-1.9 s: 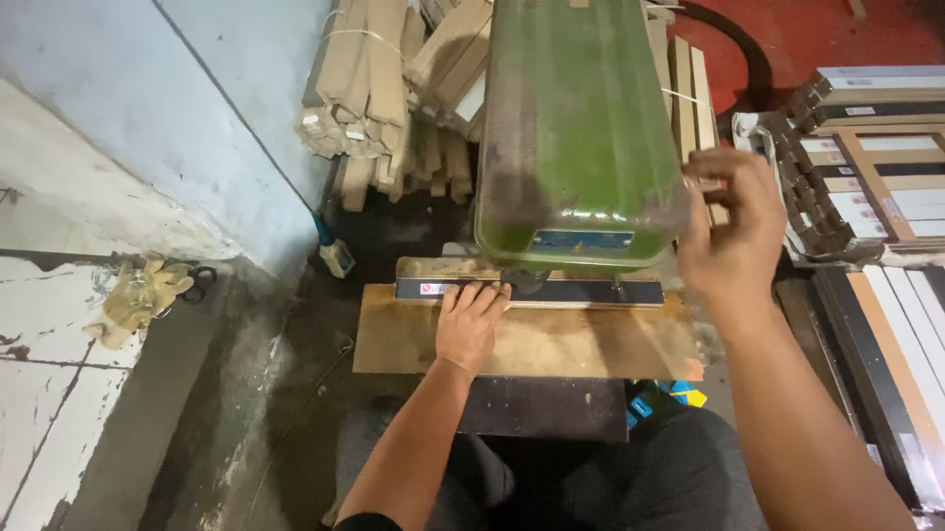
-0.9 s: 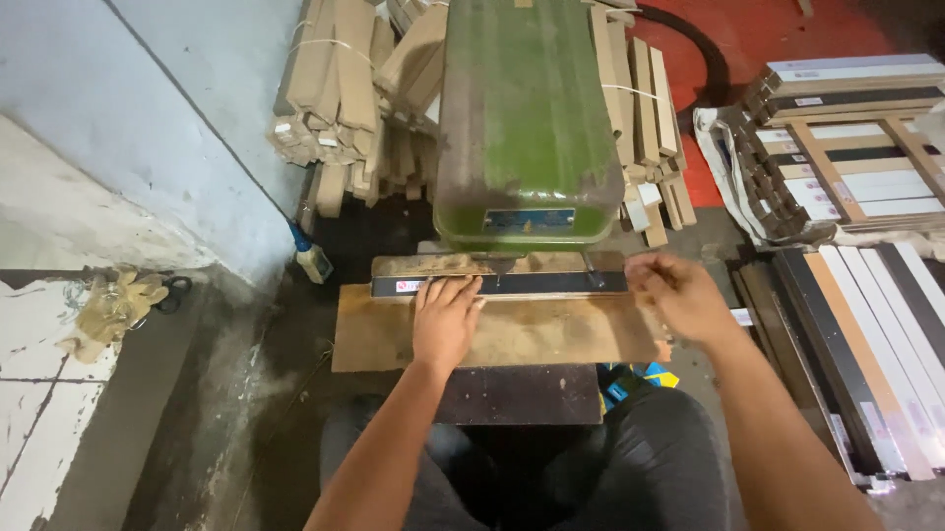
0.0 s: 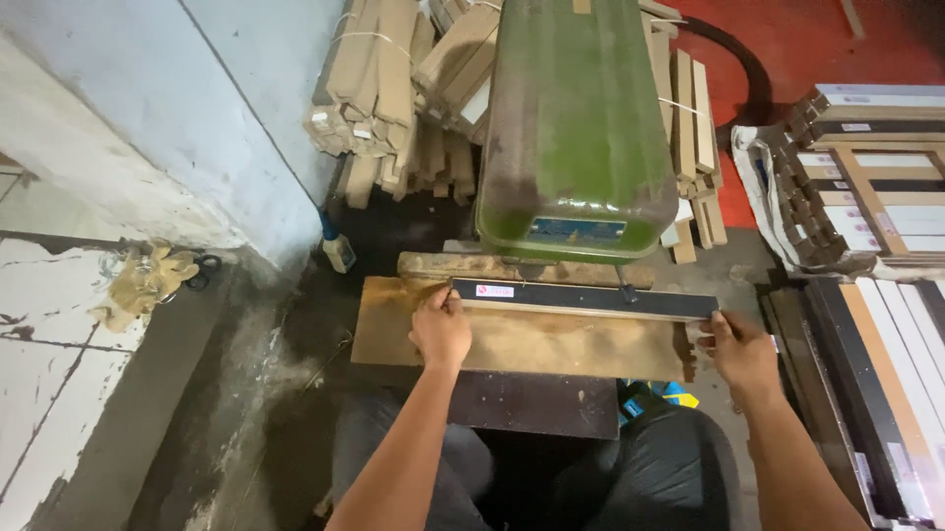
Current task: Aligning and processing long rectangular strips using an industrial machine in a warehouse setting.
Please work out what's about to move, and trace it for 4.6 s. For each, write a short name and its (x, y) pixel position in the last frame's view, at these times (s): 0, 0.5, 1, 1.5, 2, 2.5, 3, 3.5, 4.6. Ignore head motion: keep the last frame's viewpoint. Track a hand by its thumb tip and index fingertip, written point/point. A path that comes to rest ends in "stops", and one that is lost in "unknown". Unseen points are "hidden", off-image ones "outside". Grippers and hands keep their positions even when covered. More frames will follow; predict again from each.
drill press feed lever with black knob: (628, 291) (628, 291) (628, 291) (621, 292) (640, 275) (668, 251) (655, 271) (668, 244) (626, 284)
left hand: (450, 294)/(454, 292) (457, 291)/(455, 288) (495, 302)/(486, 279) (505, 306)/(508, 292) stops
right hand: (718, 314)/(705, 324) (712, 312)/(704, 317) (705, 296)/(714, 285) (608, 289)/(606, 306) (641, 187)/(628, 175) (675, 288)/(669, 244) (659, 295)/(655, 270) (671, 254)/(667, 240) (638, 273)/(619, 286)

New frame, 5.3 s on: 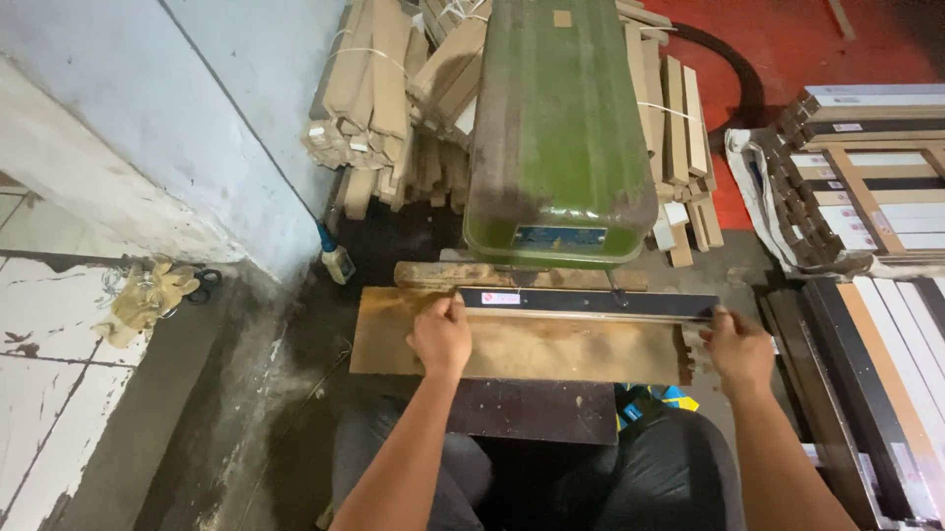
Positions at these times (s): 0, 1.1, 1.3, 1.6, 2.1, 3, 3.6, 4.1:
black-faced wooden strips (stacked pair): (588, 304) (630, 304) stops
drill press feed lever with black knob: (619, 295) (619, 295) (619, 295) (616, 300) (622, 292) (637, 273) (653, 263) (668, 185)
left hand: (460, 299)/(459, 308) (499, 297)/(504, 310) stops
right hand: (715, 310)/(719, 315) (746, 310)/(778, 303) (667, 284)/(670, 290) (602, 300)/(602, 316) (615, 153)/(600, 162) (633, 299)/(640, 268) (647, 272)/(648, 254) (658, 181)/(656, 176)

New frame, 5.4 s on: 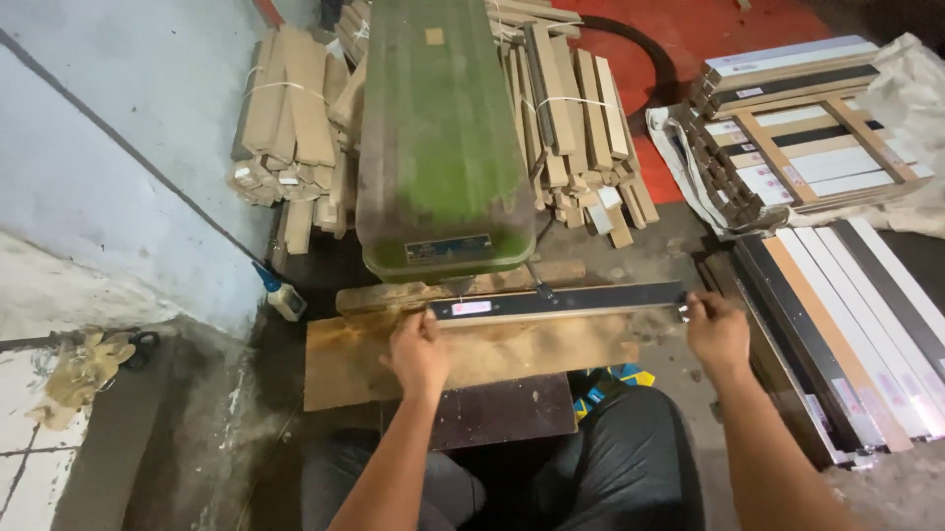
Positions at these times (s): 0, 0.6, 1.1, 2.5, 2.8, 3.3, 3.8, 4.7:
black-faced wooden strips (stacked pair): (557, 302) (412, 320) (408, 313) stops
drill press feed lever with black knob: (543, 289) (543, 289) (543, 289) (543, 289) (544, 285) (554, 261) (566, 232) (559, 251)
left hand: (430, 315)/(431, 319) (276, 346)/(278, 350) (275, 335)/(278, 338) (444, 323)/(446, 310) (443, 323)/(448, 313) (438, 324)/(446, 313) stops
right hand: (693, 299)/(690, 301) (541, 307)/(540, 308) (541, 304)/(537, 303) (557, 293)/(553, 304) (544, 292)/(547, 323) (525, 149)/(516, 148) (565, 243)/(560, 219) (559, 260)/(553, 247)

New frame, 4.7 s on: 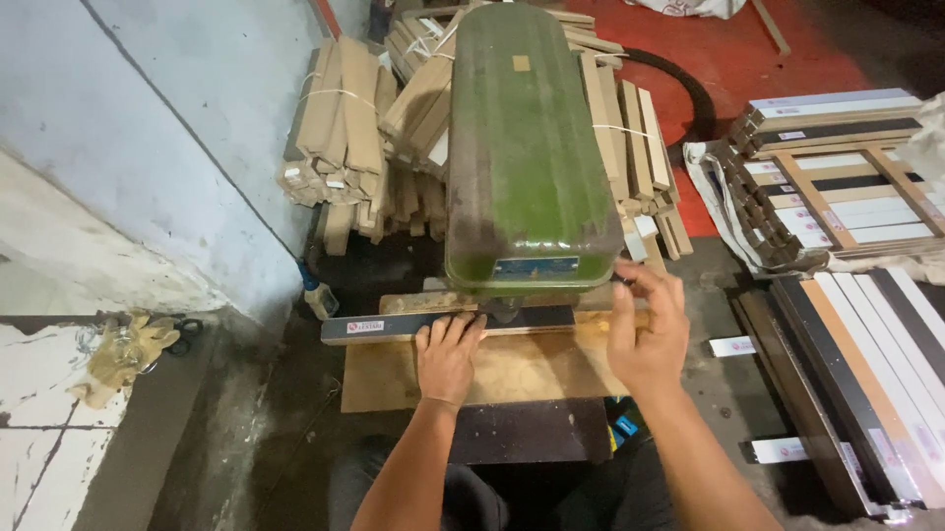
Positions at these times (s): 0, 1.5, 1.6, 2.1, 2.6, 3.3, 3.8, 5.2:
black-faced wooden strips (stacked pair): (447, 323) (449, 325) (448, 324) (403, 332) (395, 329) stops
drill press feed lever with black knob: (619, 276) (594, 311) (594, 311) (594, 311) (594, 311) (590, 312) hidden (611, 285)
left hand: (477, 336)/(482, 322) (410, 330)/(401, 322) (353, 330)/(314, 326) (294, 345)/(282, 352) (307, 344)/(261, 348) (492, 353)/(486, 321) stops
right hand: (621, 285)/(616, 272) (576, 327)/(572, 334) (571, 325)/(572, 326) (524, 334)/(525, 340) (518, 326)/(518, 325) (595, 312)/(594, 347) (576, 187)/(571, 183) (620, 301)/(608, 290)

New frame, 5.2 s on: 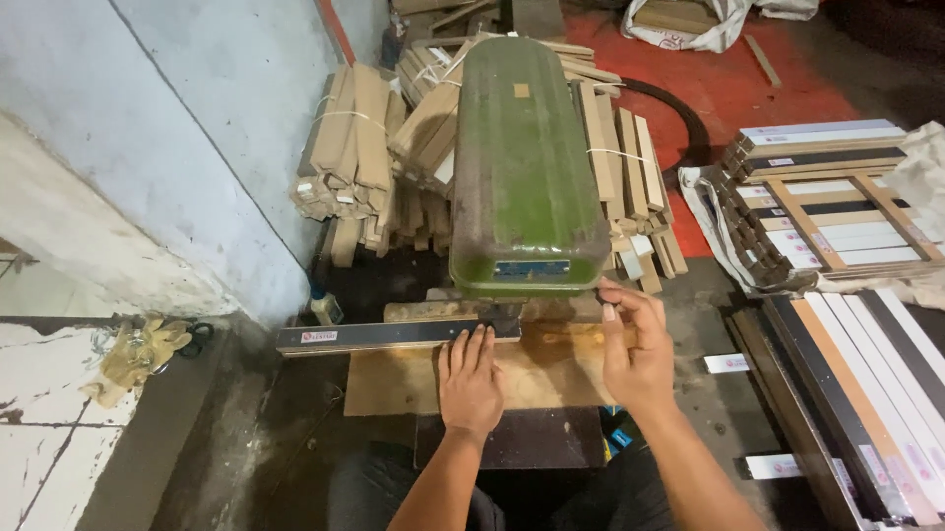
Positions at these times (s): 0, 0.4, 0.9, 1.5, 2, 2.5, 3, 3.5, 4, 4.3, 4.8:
black-faced wooden strips (stacked pair): (399, 336) (399, 335) (400, 334) (401, 336) (395, 335) (480, 355) (575, 339) stops
drill press feed lever with black knob: (604, 295) (621, 253) (612, 205) (594, 323) (590, 324) (590, 324) (590, 324) (590, 324) (590, 327) (604, 302) (587, 324)
left hand: (491, 364)/(490, 330) (492, 364)/(490, 330) (495, 368)/(491, 330) (491, 368)/(491, 332) (309, 337)/(261, 346) (384, 359)/(357, 363) (480, 353)/(468, 331) (487, 344)/(476, 322) stops
right hand: (611, 307)/(600, 297) (619, 264)/(612, 250) (596, 220)/(583, 195) (615, 333)/(599, 343) (519, 336)/(516, 341) (613, 358)/(607, 355) (695, 335)/(698, 340) (689, 336)/(704, 333) (595, 330)/(587, 341) (575, 309)/(577, 310) (606, 326)/(589, 328)

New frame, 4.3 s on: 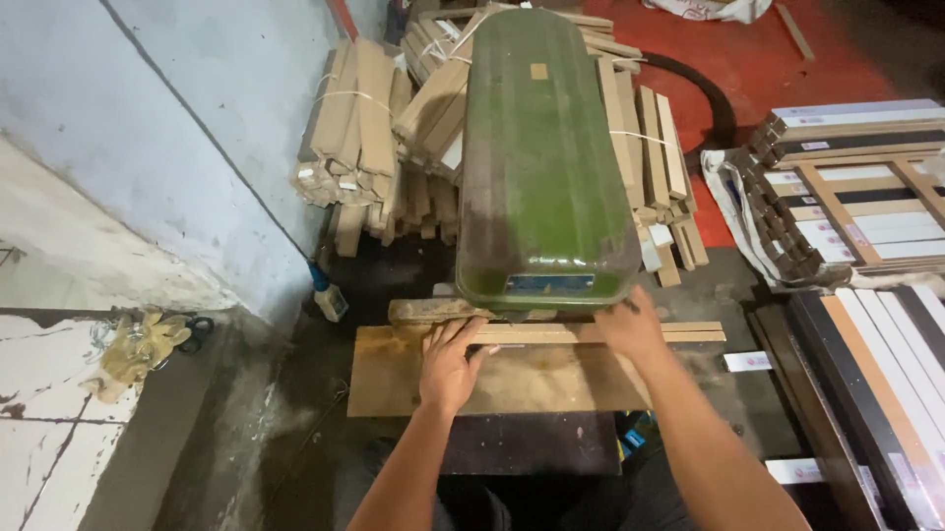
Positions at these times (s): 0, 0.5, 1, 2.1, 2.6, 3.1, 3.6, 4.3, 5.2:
black-faced wooden strips (stacked pair): (594, 333) (589, 334) (588, 335) (585, 326) (585, 326) (580, 333) (458, 346) (428, 336) (430, 335)
drill press feed lever with black knob: (620, 299) (603, 325) (609, 328) (619, 301) (605, 328) stops
left hand: (490, 347)/(484, 321) (488, 347)/(482, 321) (488, 344)/(474, 317) (478, 341)/(473, 320) (479, 341)/(476, 319) (474, 346)/(470, 327) (345, 367)/(339, 340) (498, 348)/(492, 317) (503, 346)/(492, 322)
right hand: (589, 307)/(590, 308) (623, 330)/(604, 330) (586, 365)/(581, 334) (597, 316)/(606, 321) (628, 326)/(603, 332) (708, 349)/(697, 330) (572, 359)/(575, 332) (538, 347)/(549, 319) (541, 346)/(553, 323)

